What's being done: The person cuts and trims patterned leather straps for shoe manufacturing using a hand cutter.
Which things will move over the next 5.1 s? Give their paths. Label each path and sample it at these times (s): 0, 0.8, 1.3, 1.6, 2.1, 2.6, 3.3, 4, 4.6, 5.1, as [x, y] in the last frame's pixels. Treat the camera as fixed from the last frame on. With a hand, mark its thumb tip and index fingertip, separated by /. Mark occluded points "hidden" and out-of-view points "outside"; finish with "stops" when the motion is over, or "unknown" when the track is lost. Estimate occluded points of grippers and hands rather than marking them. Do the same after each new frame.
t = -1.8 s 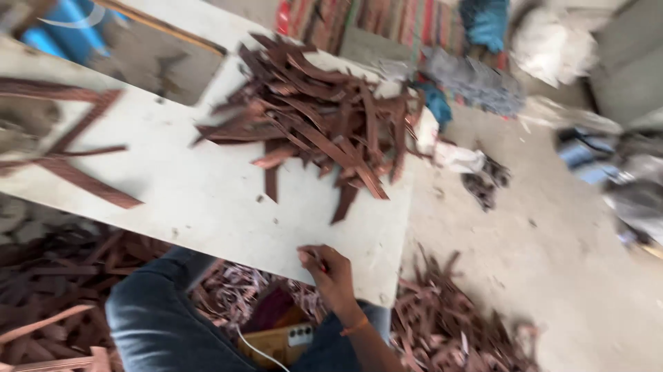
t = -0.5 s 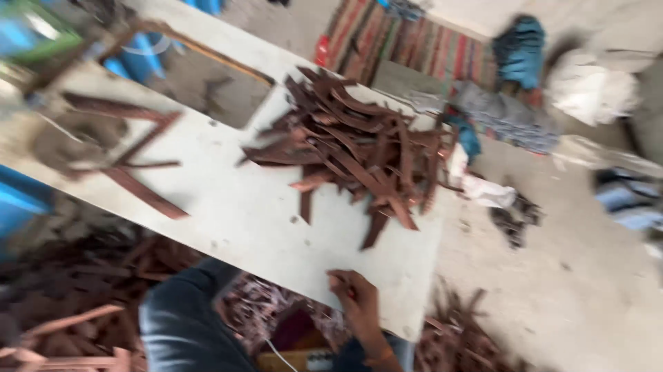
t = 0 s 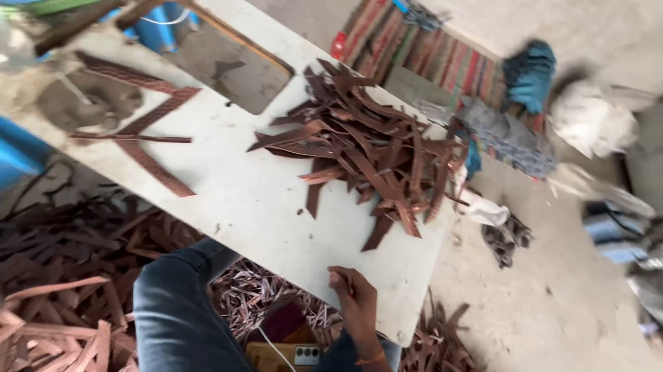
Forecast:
red-handled thread snips: [349, 285] [362, 287] [366, 295] [403, 293] [364, 295] [347, 266] [349, 279] [348, 271] [357, 276] [342, 269]
brown V-shaped leather strap: [300, 134] [320, 120] [330, 164] [326, 264] [323, 258] [329, 246] [330, 253] stops
right hand: [337, 276]/[334, 271] [347, 275]/[344, 271] [352, 280]/[346, 278] [392, 287]/[380, 276] [361, 296]/[366, 279] [342, 269]/[350, 260] [351, 281]/[350, 264] [343, 272]/[346, 261] [343, 274]/[354, 255] [346, 271]/[343, 259]

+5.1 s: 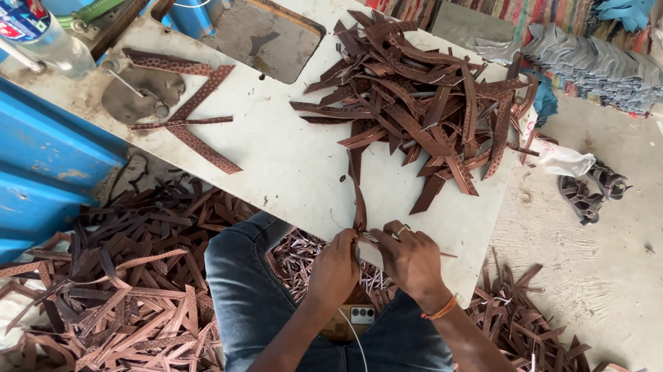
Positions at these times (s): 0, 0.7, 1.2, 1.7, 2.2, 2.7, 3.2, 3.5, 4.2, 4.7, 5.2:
red-handled thread snips: [373, 240] [371, 236] [372, 240] [369, 236] [367, 235] [390, 250] [334, 247] [412, 254] [433, 241] [401, 277] [405, 265]
brown V-shaped leather strap: [359, 225] [359, 225] [358, 226] [357, 225] [358, 224] [373, 227] [188, 277] hidden hidden hidden hidden
brown V-shaped leather strap: hidden hidden hidden hidden hidden hidden hidden hidden [396, 226] [368, 249] [361, 229]
left hand: [347, 252]/[351, 236] [344, 255]/[348, 232] [342, 240]/[343, 232] [338, 240]/[344, 234] [341, 237]/[343, 230] [262, 253]/[273, 246] [325, 278]/[323, 270] [342, 199]/[340, 203] [356, 212]/[379, 205] [353, 222]/[358, 226] [357, 225]/[354, 210]
right hand: [377, 241]/[373, 230] [374, 240]/[372, 230] [379, 244]/[376, 232] [379, 238]/[372, 231] [371, 239]/[370, 229] [390, 252]/[391, 242] [318, 250]/[318, 228] [398, 243]/[393, 239] [426, 237]/[405, 235] [382, 274]/[379, 265] [402, 266]/[406, 252]

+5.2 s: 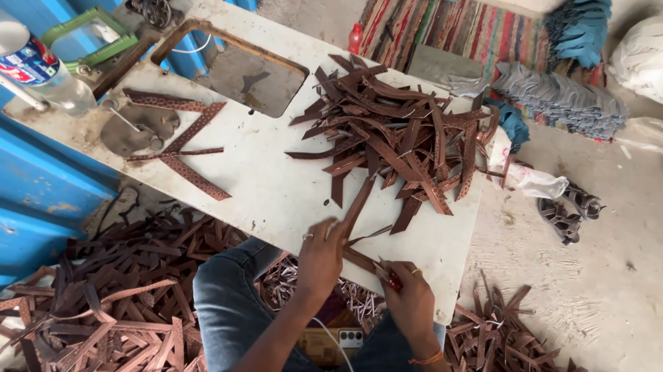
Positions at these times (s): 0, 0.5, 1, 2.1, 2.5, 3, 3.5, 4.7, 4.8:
red-handled thread snips: [388, 276] [366, 240] [369, 255] [353, 251] [359, 254] [357, 247] stops
left hand: [343, 240]/[340, 225] [338, 250]/[339, 238] [340, 250]/[339, 242] [342, 247]/[338, 242] [337, 241]/[337, 240] [342, 249]/[340, 246] [335, 241]/[334, 241] stops
right hand: [386, 277]/[389, 263] [351, 234]/[357, 234] [373, 259]/[371, 245] [359, 251]/[356, 242] stops

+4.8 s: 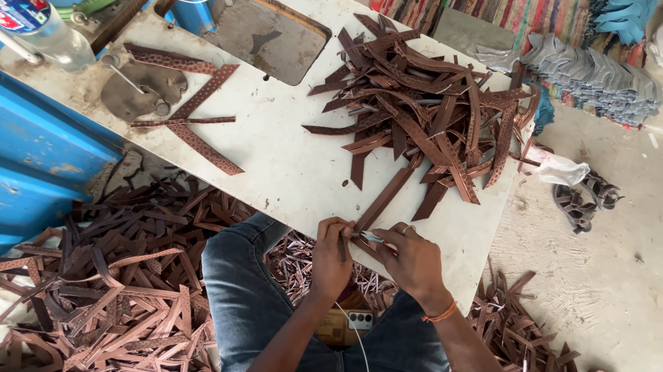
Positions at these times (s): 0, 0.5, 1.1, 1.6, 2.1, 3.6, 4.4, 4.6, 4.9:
red-handled thread snips: [373, 239] [375, 237] [372, 237] [372, 239] [371, 239] [365, 243] [366, 236] [361, 230] [364, 238]
right hand: [373, 242]/[374, 231] [377, 245]/[376, 234] [374, 243]/[375, 234] [375, 245]/[374, 236] [375, 245]/[374, 237] [366, 246]/[369, 236] [361, 238]/[365, 229] [359, 234]/[363, 227] [362, 242]/[369, 232]

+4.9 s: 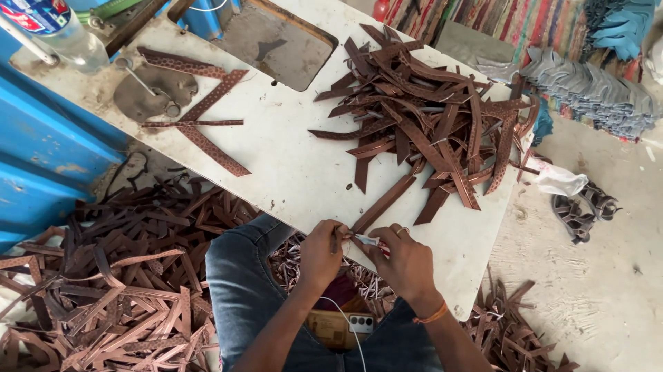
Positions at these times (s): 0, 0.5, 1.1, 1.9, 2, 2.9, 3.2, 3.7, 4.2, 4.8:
red-handled thread snips: [369, 242] [367, 240] [363, 240] [364, 238] [366, 242] [361, 237] [366, 246] [357, 262] [343, 267] [403, 260]
brown V-shaped leather strap: [358, 227] [357, 227] [355, 227] [356, 227] [352, 229] [353, 227] [352, 230] [329, 236] [320, 243] hidden
left hand: [343, 231]/[342, 230] [341, 228]/[344, 232] [339, 228]/[336, 229] [340, 227]/[340, 231] [341, 230]/[340, 233] [337, 227]/[333, 231] [323, 223]/[325, 227] [247, 266]/[260, 268] [314, 266]/[324, 267] [343, 184]/[342, 177]
right hand: [366, 246]/[374, 236] [365, 243]/[370, 235] [360, 243]/[365, 235] [360, 243]/[368, 233] [361, 245]/[369, 234] [357, 241]/[363, 231] [356, 253]/[367, 234] [361, 266]/[359, 251] [344, 270]/[342, 254] [389, 247]/[384, 244]

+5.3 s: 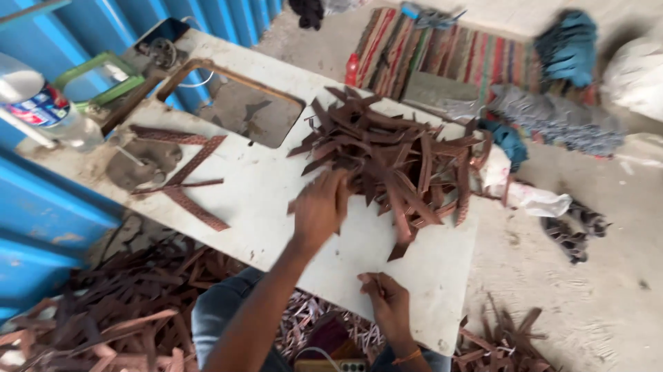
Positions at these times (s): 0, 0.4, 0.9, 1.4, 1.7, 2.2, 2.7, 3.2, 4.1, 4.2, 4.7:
red-handled thread snips: [379, 289] [373, 286] [337, 243] [332, 258] [340, 259] [380, 288] [350, 324] [355, 295] [366, 295] [365, 294] [352, 260]
brown V-shaped leather strap: [347, 176] [303, 225] [297, 230] [288, 233] [275, 247] [327, 293] [334, 278] [321, 261] [328, 271] [326, 270] [327, 262]
brown V-shaped leather strap: [390, 186] [344, 191] [343, 201] [338, 225] [339, 229] [349, 225] stops
left hand: [346, 190]/[338, 175] [304, 231]/[297, 226] [298, 240]/[292, 241] [285, 242]/[281, 241] [264, 248]/[265, 248] [313, 282]/[333, 266] [341, 262]/[346, 259] [316, 272]/[314, 270] [327, 281]/[312, 280] [323, 278]/[305, 286] [322, 279]/[325, 266]
right hand: [366, 280]/[361, 279] [357, 278]/[358, 268] [346, 218]/[322, 231] [336, 235]/[321, 251] [331, 263]/[340, 246] [371, 285]/[361, 279] [351, 325]/[345, 316] [350, 297]/[354, 276] [351, 292]/[359, 276] [351, 293]/[358, 276] [344, 261]/[356, 262]

